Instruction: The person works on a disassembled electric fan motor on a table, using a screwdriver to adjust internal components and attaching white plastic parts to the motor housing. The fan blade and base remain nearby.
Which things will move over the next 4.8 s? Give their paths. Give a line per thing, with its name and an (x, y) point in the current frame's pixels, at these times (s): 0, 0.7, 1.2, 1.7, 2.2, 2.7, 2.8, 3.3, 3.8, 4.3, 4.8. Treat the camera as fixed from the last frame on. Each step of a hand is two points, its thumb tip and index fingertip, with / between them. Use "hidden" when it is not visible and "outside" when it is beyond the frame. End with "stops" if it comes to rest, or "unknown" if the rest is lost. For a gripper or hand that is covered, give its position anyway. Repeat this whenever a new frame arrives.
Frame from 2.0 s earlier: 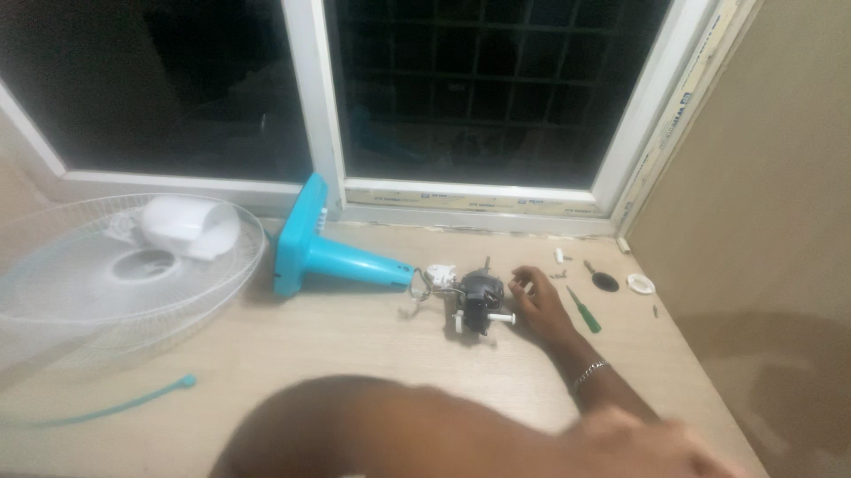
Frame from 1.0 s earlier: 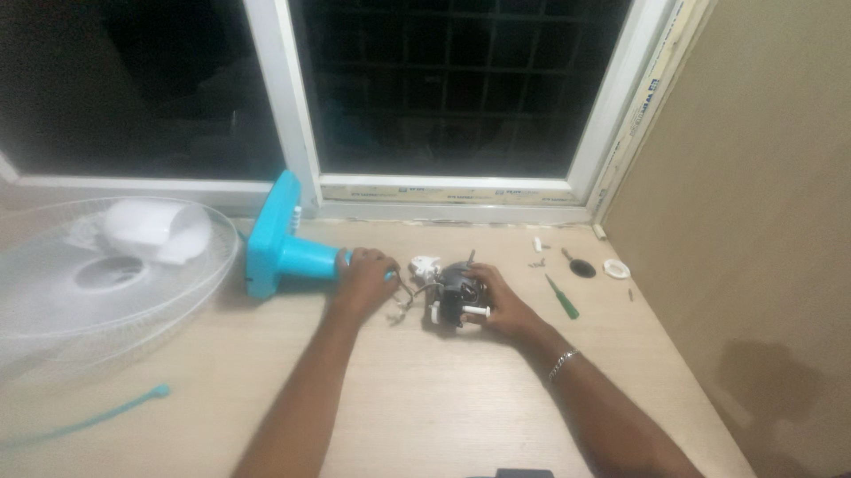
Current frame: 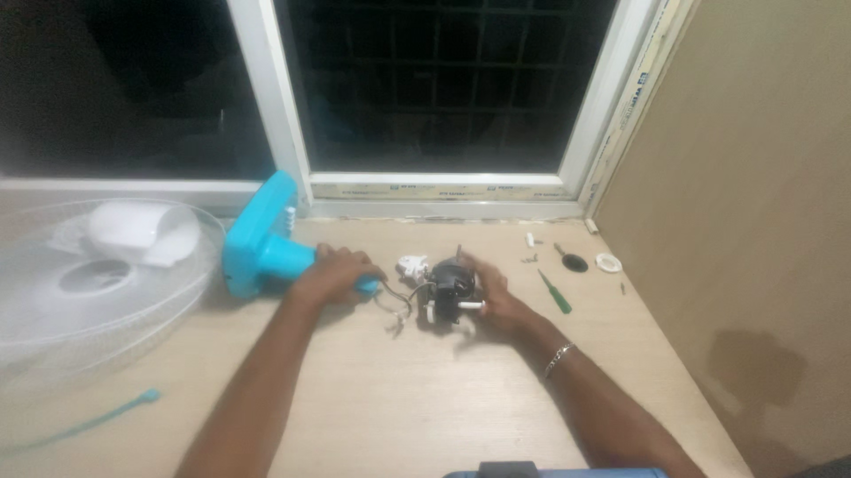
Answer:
turquoise fan base: (278, 251) (292, 252) (293, 258) (304, 255) (306, 253) (293, 254) stops
left hand: (364, 297)/(383, 283) (376, 298)/(396, 259) (378, 302)/(395, 269) (384, 313)/(412, 298) (412, 306)/(406, 304) (405, 292)/(414, 283) (423, 296)/(430, 267) (454, 338)/(446, 271) (412, 296)/(422, 271) (413, 297)/(422, 274) (429, 317)/(428, 285)
right hand: (451, 331)/(459, 259) (417, 305)/(411, 273) (413, 289)/(408, 279) (444, 268)/(447, 257) (466, 265)/(465, 256) (462, 277)/(463, 271) (466, 280)/(462, 274) (486, 277)/(481, 277) (453, 309)/(455, 306) (447, 316)/(448, 302) (497, 280)/(489, 279)

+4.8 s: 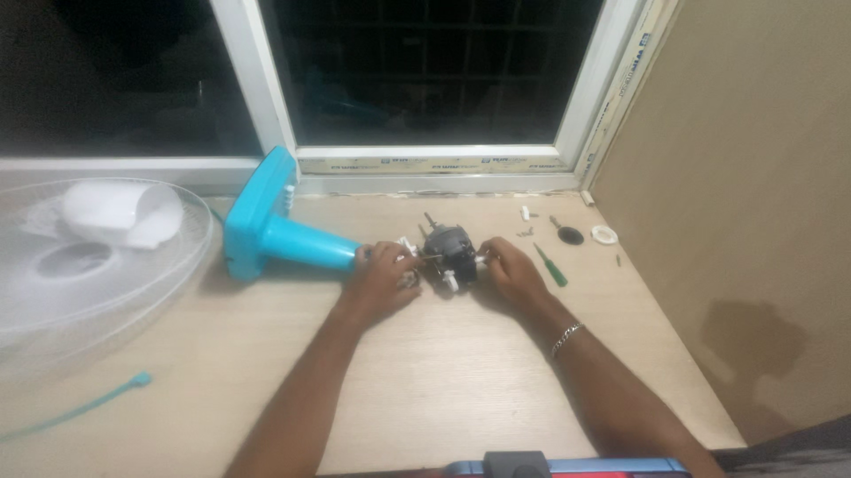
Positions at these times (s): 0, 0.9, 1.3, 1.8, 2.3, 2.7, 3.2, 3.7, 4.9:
left hand: (421, 294)/(418, 262) (394, 268)/(381, 233) (397, 259)/(391, 231) (462, 291)/(436, 229) (461, 289)/(435, 228) (458, 287)/(435, 230) (454, 284)/(436, 230) (454, 286)/(435, 229) (451, 281)/(445, 236)
right hand: (489, 255)/(480, 255) (489, 244)/(485, 247) (489, 244)/(484, 243) (548, 218)/(555, 209) (532, 231)/(534, 228) (526, 227)/(529, 226) (542, 226)/(543, 239) (543, 225)/(539, 240) (503, 216)/(500, 211)

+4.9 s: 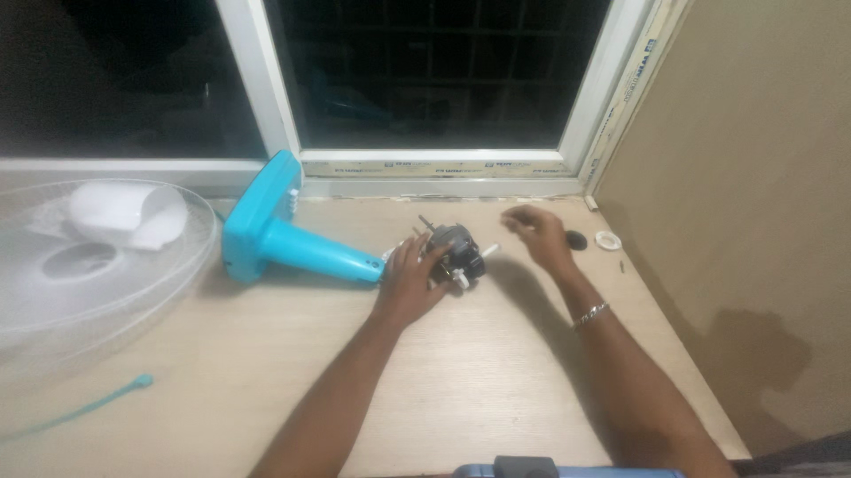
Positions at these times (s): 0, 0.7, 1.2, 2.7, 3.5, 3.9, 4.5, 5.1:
left hand: (455, 288)/(448, 242) (450, 295)/(453, 243) (440, 297)/(451, 245) (454, 292)/(450, 243) (459, 276)/(456, 251) (454, 280)/(454, 247) (451, 283)/(450, 241) (469, 296)/(449, 238)
right hand: (507, 223)/(504, 218) (464, 266)/(461, 260) (464, 265)/(465, 270) (463, 259)/(465, 254) (458, 265)/(467, 258) (453, 275)/(464, 263) (460, 258)/(463, 252) (462, 254)/(463, 254)

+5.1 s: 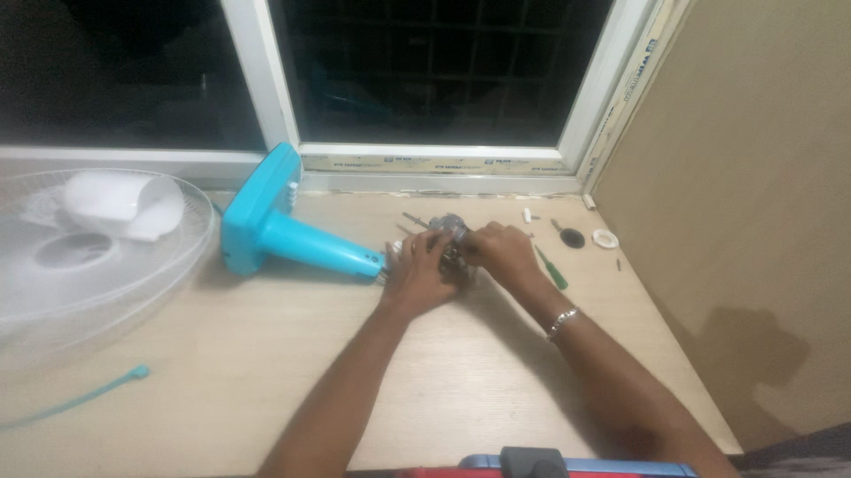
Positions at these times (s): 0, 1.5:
right hand: (463, 249)/(464, 249) (481, 245)/(480, 237)

